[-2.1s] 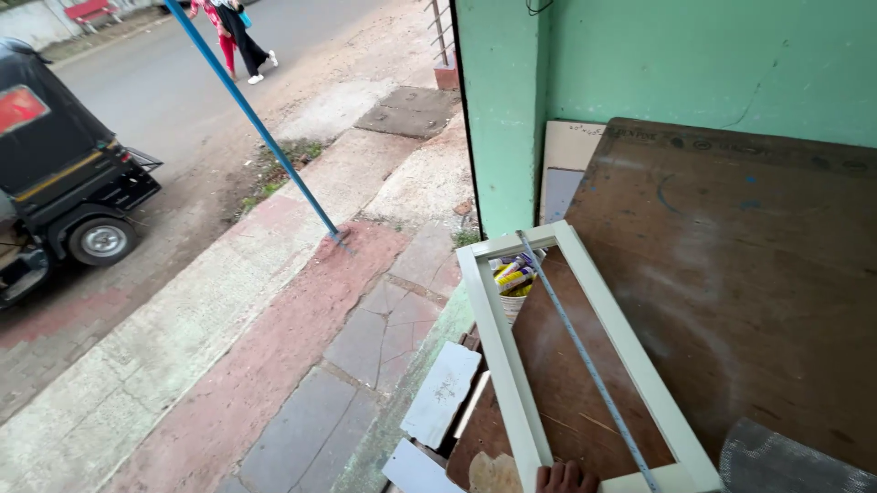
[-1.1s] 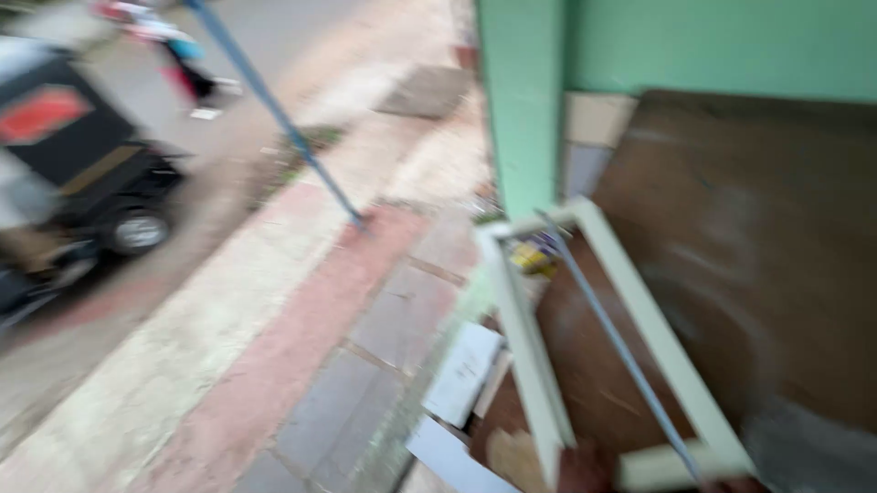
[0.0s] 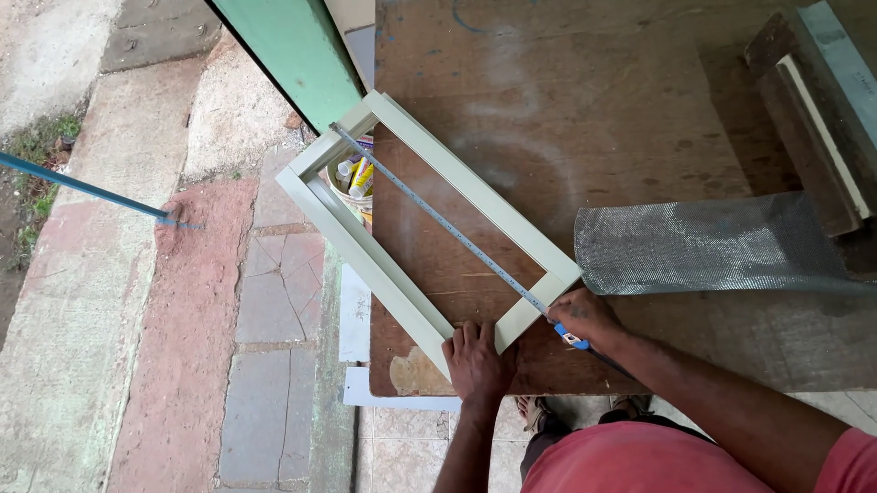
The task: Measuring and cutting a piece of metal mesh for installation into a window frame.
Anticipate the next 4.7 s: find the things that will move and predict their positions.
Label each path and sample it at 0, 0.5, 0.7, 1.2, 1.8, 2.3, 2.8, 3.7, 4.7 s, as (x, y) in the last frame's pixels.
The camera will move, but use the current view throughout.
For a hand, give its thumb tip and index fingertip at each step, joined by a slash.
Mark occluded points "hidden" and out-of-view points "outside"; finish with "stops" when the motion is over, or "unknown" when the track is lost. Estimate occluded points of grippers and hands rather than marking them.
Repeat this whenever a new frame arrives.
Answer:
blue tape measure: (571, 336) (570, 338) (571, 338) (541, 349) (721, 373) (744, 260) (610, 300) (723, 330) (831, 326)
left hand: (519, 345)/(492, 327) (519, 345)/(492, 327) (519, 346)/(491, 326) (523, 347)/(496, 327) (690, 381)/(691, 379) (729, 332)/(700, 328) (641, 346)/(623, 351) (618, 357)/(589, 352) (578, 342)/(563, 346)
right hand: (549, 315)/(551, 319) (547, 315)/(549, 320) (547, 315)/(550, 322) (518, 320)/(520, 329) (706, 374)/(690, 331) (737, 243)/(728, 234) (581, 373)/(572, 367) (711, 322)/(709, 318) (820, 325)/(823, 323)

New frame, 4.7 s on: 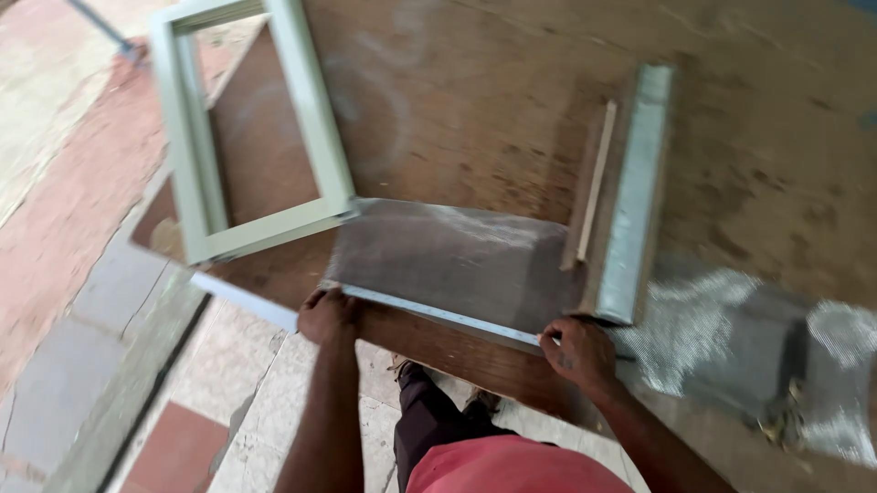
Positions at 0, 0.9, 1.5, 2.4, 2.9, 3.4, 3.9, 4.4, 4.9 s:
blue tape measure: (551, 342) (697, 381) (690, 374) (682, 361) (680, 363) (680, 361) (681, 364) stops
left hand: (336, 289)/(326, 289) (357, 284)/(354, 284) (368, 276)/(358, 273) (381, 273)/(373, 270) (380, 272)/(371, 270) (379, 266)/(374, 266) (683, 353)/(678, 340) (659, 348)/(639, 340) (659, 350)/(640, 349)
right hand: (539, 338)/(548, 339) (693, 377)/(698, 374) (680, 368)/(700, 373) (670, 360)/(705, 372) (670, 360)/(706, 372) (669, 359)/(705, 372) (672, 359)/(703, 369) stops

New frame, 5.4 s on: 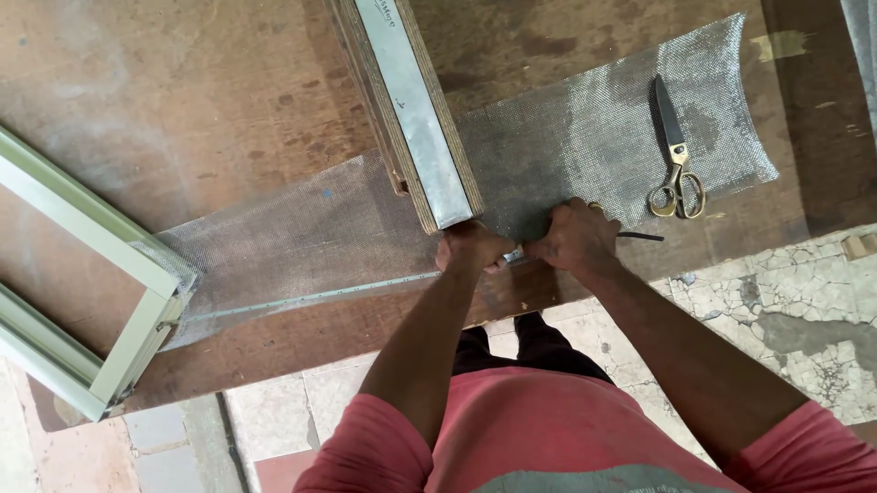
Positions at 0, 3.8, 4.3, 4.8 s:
blue tape measure: (540, 251) (825, 181) stops
left hand: (513, 245)/(499, 261) (440, 235)/(430, 231) (433, 196)/(431, 201) (460, 235)/(444, 231)

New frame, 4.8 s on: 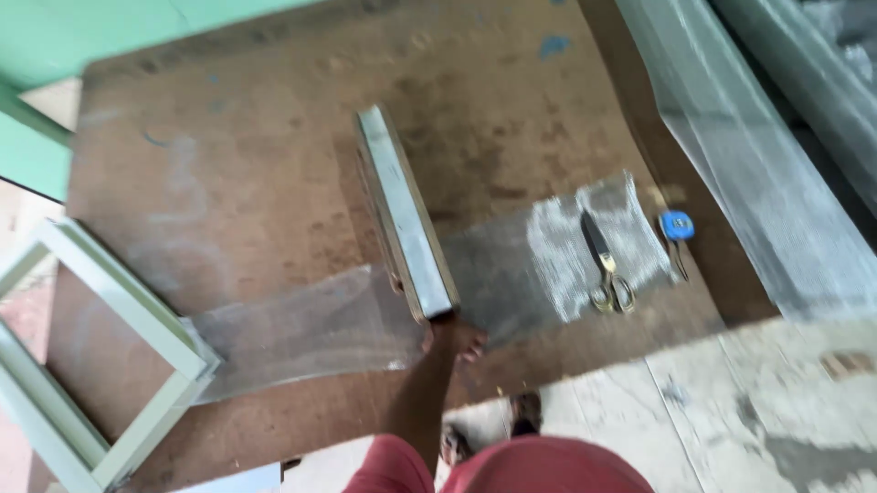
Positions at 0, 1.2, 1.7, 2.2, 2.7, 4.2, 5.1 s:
left hand: (485, 348)/(472, 343) (485, 352)/(478, 351) (487, 350)/(476, 350) (491, 348)/(480, 349) (490, 320)/(491, 324) (488, 333)/(487, 345) (491, 352)/(486, 343)
right hand: (788, 196)/(785, 147) (618, 323)/(620, 301) unknown

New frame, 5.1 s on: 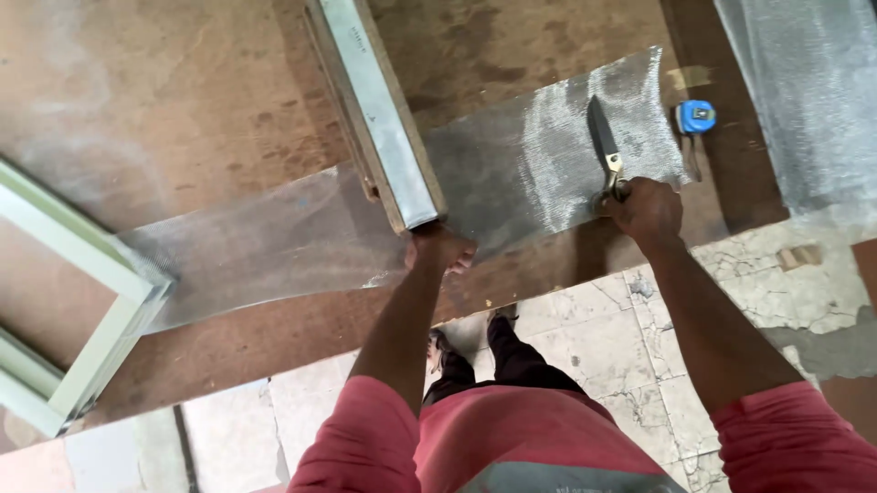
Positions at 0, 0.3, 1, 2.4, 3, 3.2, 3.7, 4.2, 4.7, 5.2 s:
brass-handled scissors: (612, 163) (614, 168) (533, 340) (526, 315) stops
left hand: (469, 251)/(464, 242) (475, 254)/(466, 247) (491, 248)/(483, 253) (493, 242)/(483, 249) (494, 243)/(484, 253) (494, 243)/(484, 255) (495, 244)/(484, 256) (495, 245)/(483, 256) (499, 259)/(486, 269) (492, 255)/(488, 262)
right hand: (604, 201)/(620, 195) (616, 202)/(625, 203) (544, 360)/(539, 382) (532, 342)/(538, 362) stops

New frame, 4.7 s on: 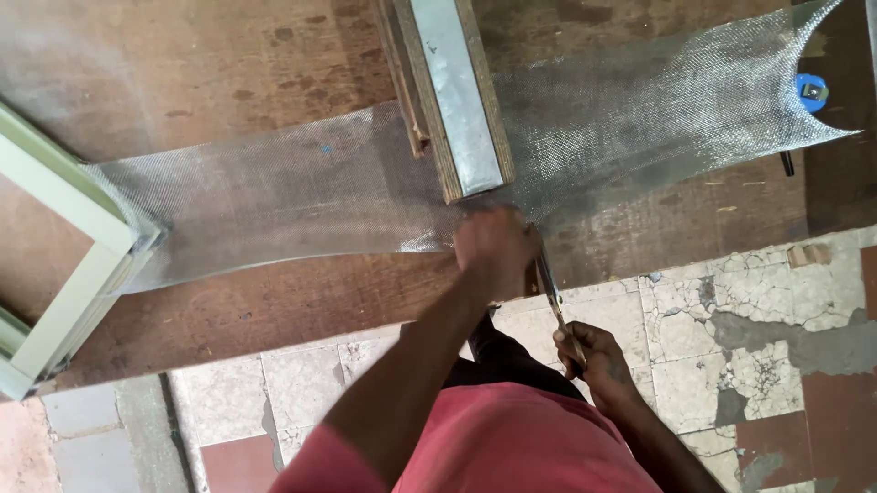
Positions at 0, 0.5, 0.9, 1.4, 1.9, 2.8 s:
metal mesh strip: (521, 144) (520, 142) (520, 155) (514, 162) stops
brass-handled scissors: (554, 301) (557, 299) (552, 287) (550, 281) (547, 277) (539, 261)
left hand: (534, 237)/(517, 246) (525, 230)/(519, 238) (525, 236)/(513, 235) (524, 242)/(521, 247) stops
right hand: (555, 333)/(562, 351) (562, 334)/(568, 355) (555, 318)/(562, 344) (553, 318)/(560, 340) (549, 312)/(556, 332) (541, 285)/(547, 309)

